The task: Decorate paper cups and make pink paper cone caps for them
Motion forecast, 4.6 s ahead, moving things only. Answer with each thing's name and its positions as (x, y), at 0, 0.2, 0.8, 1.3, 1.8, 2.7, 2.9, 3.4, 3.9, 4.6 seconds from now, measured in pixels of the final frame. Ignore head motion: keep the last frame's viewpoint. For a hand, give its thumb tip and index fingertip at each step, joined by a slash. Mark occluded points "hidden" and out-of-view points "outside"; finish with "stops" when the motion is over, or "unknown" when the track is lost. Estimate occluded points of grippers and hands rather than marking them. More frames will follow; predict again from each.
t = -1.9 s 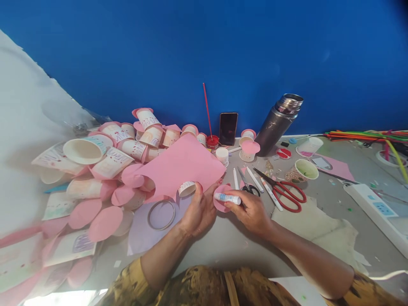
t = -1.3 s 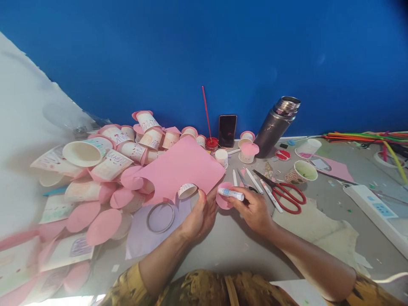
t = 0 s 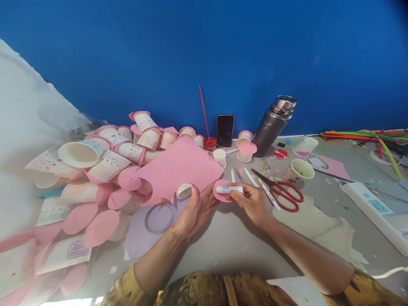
white glue stick: (229, 190) (230, 189) (231, 186) (228, 194) (230, 189) (226, 203) (229, 197) (233, 200) (256, 170) (256, 168)
left hand: (194, 185)/(227, 180) (202, 192)/(228, 179) (193, 188)/(223, 179) (197, 192)/(224, 180) (199, 187)/(230, 182) (201, 190)/(225, 184) (208, 189)/(221, 187) (211, 196)/(208, 204) (211, 195)/(210, 198) (223, 157)/(218, 151)
right hand: (228, 192)/(225, 189) (229, 189)/(226, 186) (230, 187)/(225, 186) (225, 198)/(221, 192) (230, 188)/(225, 186) (221, 204)/(219, 201) (225, 199)/(224, 198) (233, 201)/(228, 198) (256, 168)/(251, 168) (256, 167)/(251, 168)

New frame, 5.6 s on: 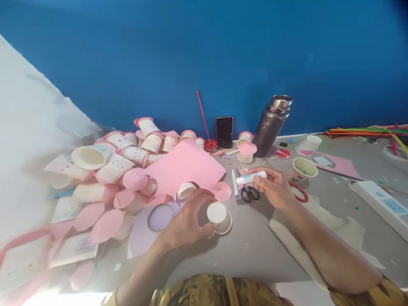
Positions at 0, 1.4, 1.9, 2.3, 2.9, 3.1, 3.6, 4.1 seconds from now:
white glue stick: (251, 178) (224, 197) (214, 214) (214, 210) (232, 218) (213, 213) (267, 190) (255, 206)
left hand: (210, 225)/(217, 202) (225, 224)/(219, 206) (225, 222)/(219, 205) (226, 222)/(219, 205) (226, 223)/(219, 205) (224, 221)/(219, 206) (218, 218)/(214, 201) (216, 222)/(214, 204)
right hand: (251, 177)/(247, 176) (223, 197)/(225, 200) (216, 213)/(215, 215) (217, 212)/(214, 214) (229, 217)/(227, 218) (216, 212)/(212, 213) (268, 196)/(263, 188) (256, 212)/(256, 209)

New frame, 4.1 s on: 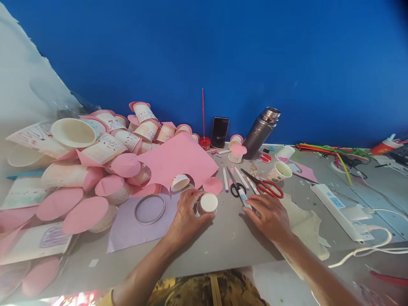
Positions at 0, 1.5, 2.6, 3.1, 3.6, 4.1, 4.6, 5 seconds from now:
pink paper cone cap: (212, 185) (211, 200) stops
small decorated white paper cup: (207, 205) (208, 215) (208, 215) (208, 215) hidden hidden hidden hidden
left hand: (210, 213)/(208, 196) (202, 201)/(195, 208) (201, 202)/(200, 187) (210, 209)/(220, 194) (208, 211)/(215, 194) (209, 209)/(214, 194) (205, 203)/(207, 189) (205, 204)/(210, 193)
right hand: (245, 204)/(244, 202) (231, 205)/(222, 202) (229, 214)/(228, 206) (213, 221)/(231, 188) (205, 212)/(223, 183) (208, 213)/(221, 184) (227, 207)/(227, 190) (210, 207)/(213, 194)

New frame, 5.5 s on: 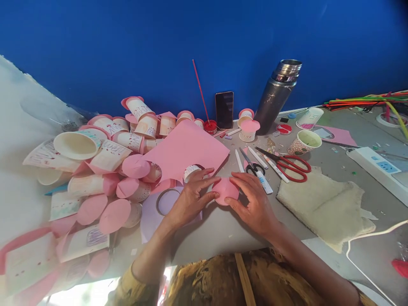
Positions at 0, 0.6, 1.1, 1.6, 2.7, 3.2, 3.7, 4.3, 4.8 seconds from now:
pink paper cone cap: (225, 191) (225, 190) (224, 189) (225, 190) (224, 190) (224, 189) (229, 184) (212, 174) (211, 178)
small decorated white paper cup: (226, 201) (226, 201) (226, 201) (226, 201) (226, 201) (226, 201) (226, 201) (229, 185) (232, 185)
left hand: (220, 193)/(223, 178) (225, 196)/(225, 175) (231, 201)/(222, 172) (225, 195)/(224, 177) (222, 191)/(221, 179) (229, 202)/(224, 175) (223, 208)/(213, 166) (218, 181)/(211, 161) (217, 195)/(203, 158)
right hand: (226, 195)/(228, 180) (229, 194)/(230, 182) (229, 193)/(227, 183) (228, 191)/(227, 180) (228, 193)/(227, 183) (231, 192)/(229, 177) (250, 193)/(248, 184) (255, 192)/(250, 186) (246, 179)/(236, 191)

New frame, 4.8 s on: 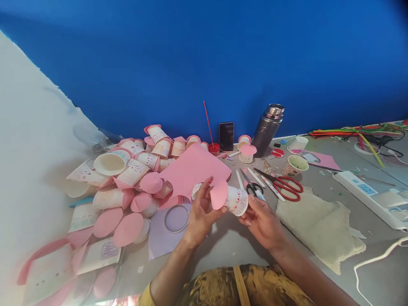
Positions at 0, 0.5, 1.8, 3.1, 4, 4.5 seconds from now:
pink paper cone cap: (219, 195) (204, 201) (207, 202) (205, 212) (213, 201) (217, 205)
small decorated white paper cup: (237, 201) (221, 204) (223, 207) (221, 213) (232, 204) (235, 207)
left hand: (225, 209)/(211, 177) (197, 196)/(207, 185) (199, 197)/(210, 188) (200, 192)/(215, 189) (209, 214)/(210, 191) (214, 218)/(220, 196)
right hand: (248, 196)/(240, 207) (232, 207)/(237, 228) (232, 205)/(224, 222) (228, 211)/(220, 224) (241, 201)/(228, 202) (242, 197)/(233, 200)

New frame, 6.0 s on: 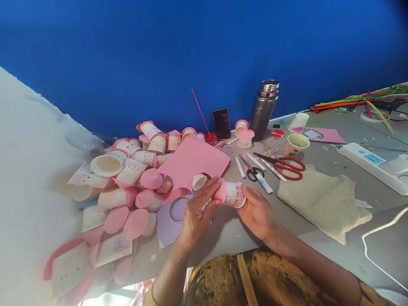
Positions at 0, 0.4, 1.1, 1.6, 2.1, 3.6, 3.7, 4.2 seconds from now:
pink paper cone cap: (220, 192) (227, 190) (232, 192) (234, 196) (231, 193) (236, 190) stops
small decorated white paper cup: (234, 195) (242, 196) (243, 202) (245, 200) (241, 197) (235, 201) (235, 201) (239, 200)
left hand: (219, 200)/(222, 182) (225, 208)/(219, 179) (223, 203)/(227, 177) (230, 204)/(235, 183) (237, 209)/(237, 180) (229, 185)/(225, 194) (229, 185)/(225, 195) (233, 192)/(231, 179)
right hand: (241, 183)/(234, 185) (243, 181)/(235, 181) (240, 184)/(228, 180) (239, 184)/(229, 182) (239, 183)/(228, 181) (238, 192)/(233, 184) (238, 191)/(232, 184) (242, 191)/(238, 180)

